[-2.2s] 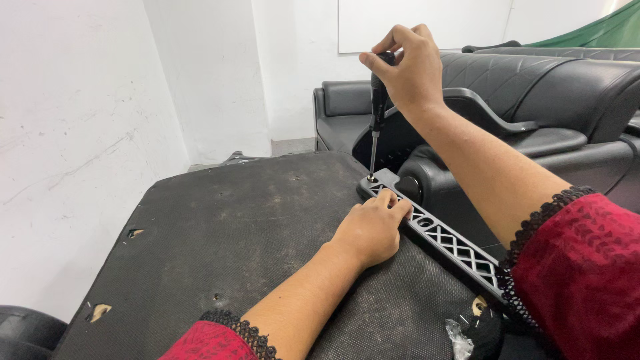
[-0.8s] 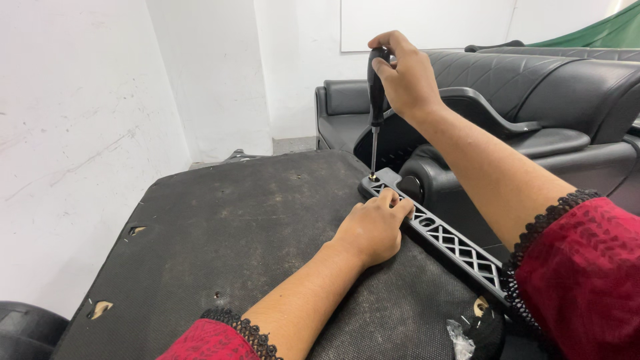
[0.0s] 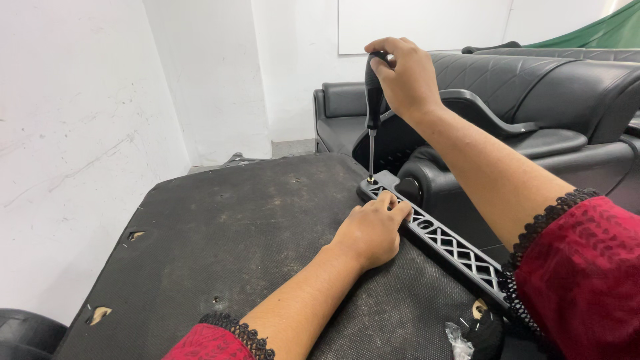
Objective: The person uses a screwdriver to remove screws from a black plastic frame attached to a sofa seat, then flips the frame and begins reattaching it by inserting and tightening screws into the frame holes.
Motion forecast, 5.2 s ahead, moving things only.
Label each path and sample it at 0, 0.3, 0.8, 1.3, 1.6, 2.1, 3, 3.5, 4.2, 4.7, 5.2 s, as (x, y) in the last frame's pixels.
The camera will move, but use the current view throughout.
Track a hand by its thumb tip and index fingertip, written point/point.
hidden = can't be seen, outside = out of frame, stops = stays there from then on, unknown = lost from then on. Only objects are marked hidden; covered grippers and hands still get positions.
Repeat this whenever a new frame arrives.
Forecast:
right hand: (374, 59)/(368, 52) (359, 64)/(369, 57) (373, 64)/(371, 55) (371, 62)/(379, 56) (374, 58)/(374, 51) (368, 67)/(383, 59) (364, 65)/(370, 52) (355, 61)/(367, 58) (358, 64)/(371, 57) (363, 60)/(365, 51) (374, 58)/(373, 47)

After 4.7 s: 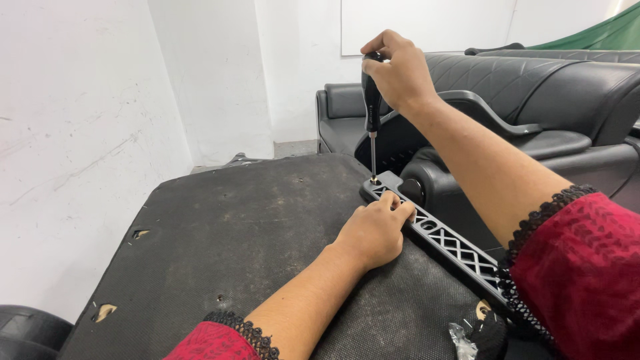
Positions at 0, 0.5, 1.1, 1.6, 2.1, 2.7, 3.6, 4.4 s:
right hand: (365, 62)/(366, 53) (375, 60)/(375, 48) (375, 66)/(379, 54) (363, 64)/(378, 53) (358, 70)/(365, 58) (372, 63)/(369, 51) (357, 88)/(360, 59) (369, 69)/(370, 57)

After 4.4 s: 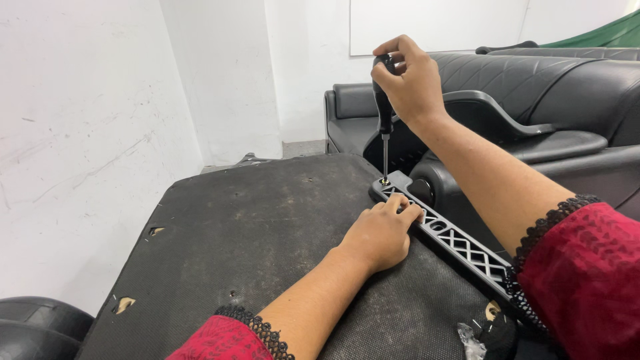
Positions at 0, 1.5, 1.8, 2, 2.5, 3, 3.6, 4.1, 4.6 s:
black-handled screwdriver: (385, 114) (378, 135) (343, 236) (345, 232) (356, 241) (356, 243) (357, 245) (355, 245) (397, 232)
metal screw: (385, 181) (385, 181) (385, 181) (384, 180) (382, 179) (383, 179) (384, 180) (387, 175) (445, 198)
left hand: (400, 231)/(417, 216) (330, 167)/(360, 182) (345, 178)/(357, 187) (355, 179)/(360, 185) (368, 205)/(364, 189) (371, 205)/(366, 190) (373, 206)/(368, 193) (372, 206)/(368, 192) (416, 191)/(423, 181)
right hand: (377, 68)/(378, 56) (365, 144)/(387, 91) (359, 234)/(327, 222) (366, 206)/(345, 200) (383, 181)/(383, 176) (385, 181)/(386, 180) (384, 177)/(384, 181) (390, 168)/(387, 173) (453, 188)/(443, 195)

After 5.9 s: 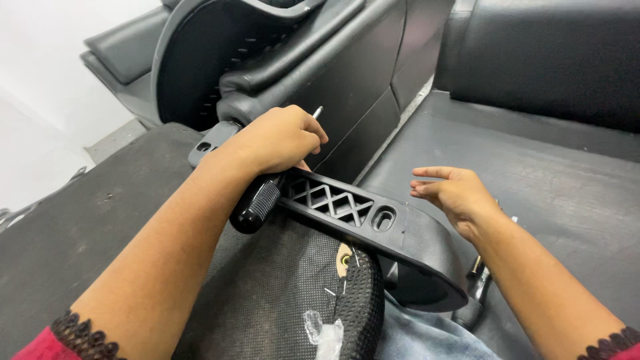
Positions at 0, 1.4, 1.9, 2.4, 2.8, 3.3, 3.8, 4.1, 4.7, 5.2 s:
black-handled screwdriver: (270, 184) (255, 193) (208, 212) (152, 214) (32, 166) outside outside outside outside outside
black plastic armrest frame: (330, 202) (322, 207) (278, 212) (260, 202) (156, 146) hidden (53, 259) (123, 238) (152, 244) (114, 259)
left hand: (310, 144)/(321, 141) (300, 150)/(316, 144) (250, 163)/(268, 158) (263, 192)/(243, 172) (138, 57)/(151, 34) unknown
right hand: (419, 189)/(414, 175) (394, 166)/(394, 160) (295, 245)/(322, 220) (282, 234)/(305, 184) (262, 179)/(262, 127) (36, 120)/(39, 40) (200, 130)/(193, 148) (231, 145)/(225, 173) (196, 161)/(201, 187) (154, 177)/(174, 206)

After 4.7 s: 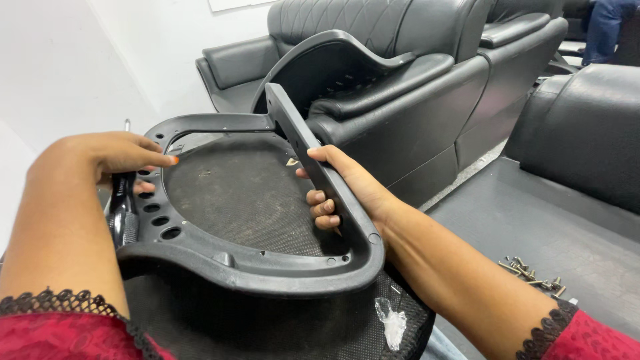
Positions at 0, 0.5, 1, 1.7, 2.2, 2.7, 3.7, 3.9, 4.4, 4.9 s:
black-handled screwdriver: (123, 195) (47, 249) (18, 289) outside outside outside (32, 169) (53, 164) (100, 168) (172, 151)
black plastic armrest frame: (255, 205) (219, 209) (180, 235) (183, 232) (190, 227) (169, 221) (169, 235) (169, 235) (169, 235) (196, 219)
left hand: (171, 163)/(154, 158) (123, 195)/(87, 228) (90, 217)/(70, 255) (40, 217)/(22, 254) (50, 241)/(3, 298) (49, 238)/outside outside outside (6, 168)/outside (76, 207)/(62, 178)
right hand: (312, 151)/(301, 174) (279, 154)/(275, 183) (239, 181)/(278, 203) (260, 175)/(276, 194) (259, 187)/(268, 191) (240, 180)/(240, 184) (164, 179)/(195, 128) (131, 235)/(150, 176) (155, 146)/(162, 153) (198, 102)/(200, 119)

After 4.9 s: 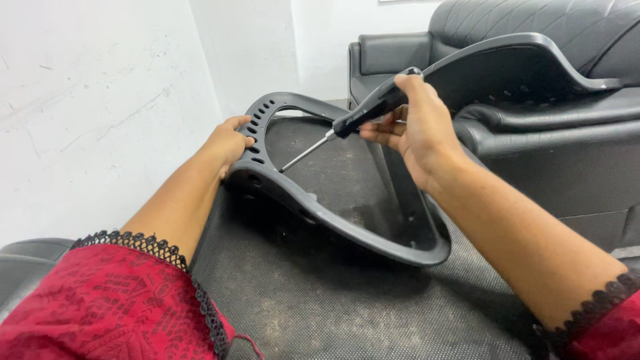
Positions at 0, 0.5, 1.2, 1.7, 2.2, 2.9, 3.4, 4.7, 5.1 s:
black-handled screwdriver: (358, 116) (358, 98) (367, 102) (359, 75) (374, 67) (365, 82) (365, 83) (350, 84) (360, 86)
black plastic armrest frame: (335, 182) (320, 165) (328, 151) (304, 162) (321, 178) (324, 168) stops
left hand: (251, 141)/(247, 116) (249, 165)/(253, 121) (278, 156)/(267, 169) (295, 164)/(281, 179) (358, 191)/(350, 203) (347, 189)/(357, 184) (348, 188)/(359, 180) (349, 187)/(356, 183) (357, 169)/(364, 163)
right hand: (401, 78)/(391, 95) (395, 58)/(391, 74) (395, 69)/(394, 77) (355, 71)/(371, 53) (360, 29)/(373, 16) (350, 49)/(369, 23) (348, 52)/(365, 24) (337, 70)/(378, 3) (347, 84)/outside

